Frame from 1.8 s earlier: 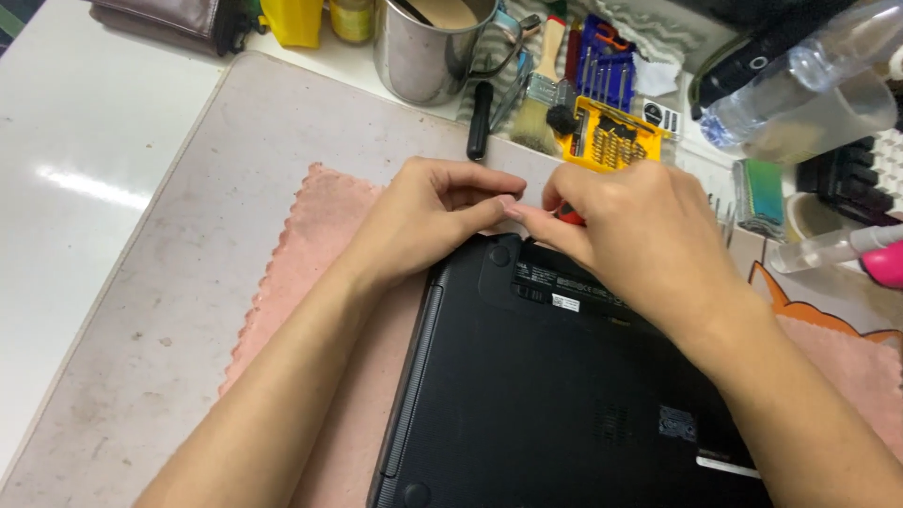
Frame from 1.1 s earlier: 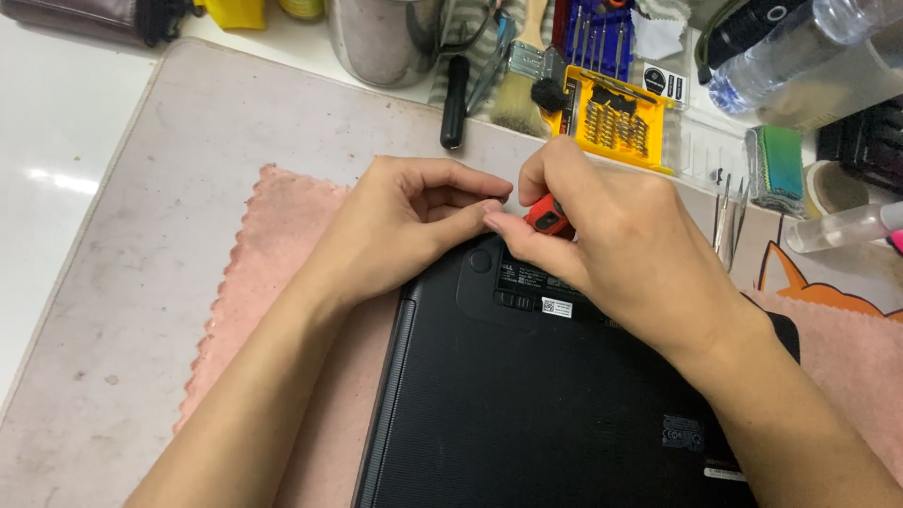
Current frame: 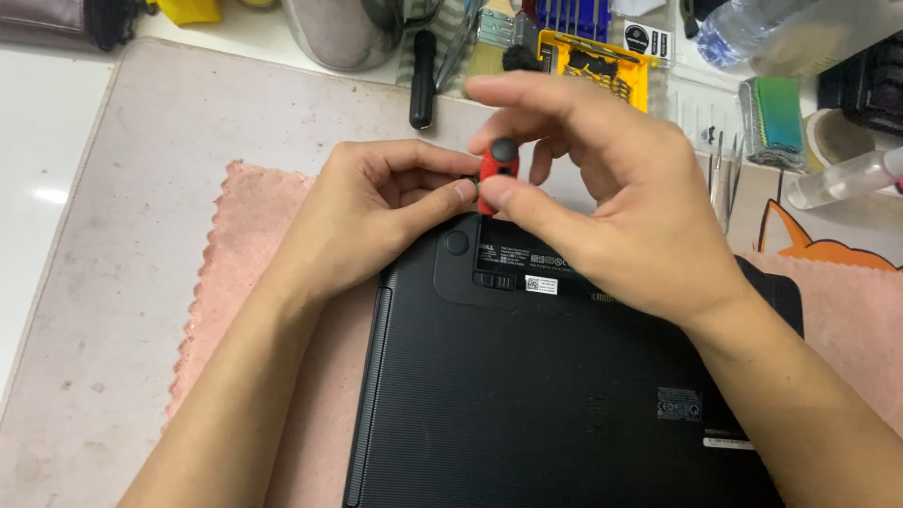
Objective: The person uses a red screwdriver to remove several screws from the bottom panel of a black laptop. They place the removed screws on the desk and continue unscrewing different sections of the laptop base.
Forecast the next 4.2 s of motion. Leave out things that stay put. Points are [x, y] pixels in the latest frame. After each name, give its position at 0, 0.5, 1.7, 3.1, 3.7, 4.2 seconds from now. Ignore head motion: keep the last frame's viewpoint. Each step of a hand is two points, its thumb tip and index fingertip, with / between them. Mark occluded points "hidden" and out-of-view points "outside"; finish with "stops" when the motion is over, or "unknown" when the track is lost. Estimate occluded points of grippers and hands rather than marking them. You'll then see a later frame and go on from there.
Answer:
red screwdriver: [495, 176] [504, 173] [504, 172] [510, 189] [510, 199] [502, 212]
right hand: [485, 183]/[476, 90] [477, 164]/[498, 129] [483, 176]/[506, 141] [505, 174]/[479, 155] [478, 258]/[471, 182] [475, 259]/[467, 209]

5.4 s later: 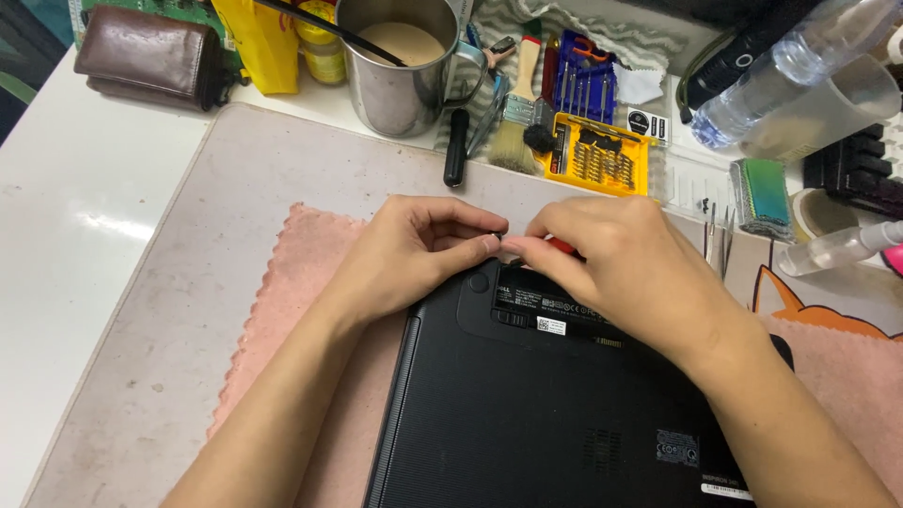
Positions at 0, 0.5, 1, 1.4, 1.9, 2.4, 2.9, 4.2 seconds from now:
red screwdriver: [560, 246] [545, 253] [535, 249] [552, 245] [548, 260] [556, 266] [550, 276] hidden
left hand: [497, 248]/[507, 229] [496, 248]/[509, 229] [496, 237]/[510, 230] [496, 245]/[507, 228] [491, 236]/[508, 222] [484, 227]/[502, 216] [485, 232]/[504, 205] [485, 235]/[501, 202]
right hand: [510, 253]/[535, 257] [521, 271]/[524, 264] [511, 285]/[516, 246] [520, 274]/[521, 236] [534, 277]/[526, 255] [511, 277]/[510, 264] [512, 281]/[512, 283] [501, 228]/[511, 235]

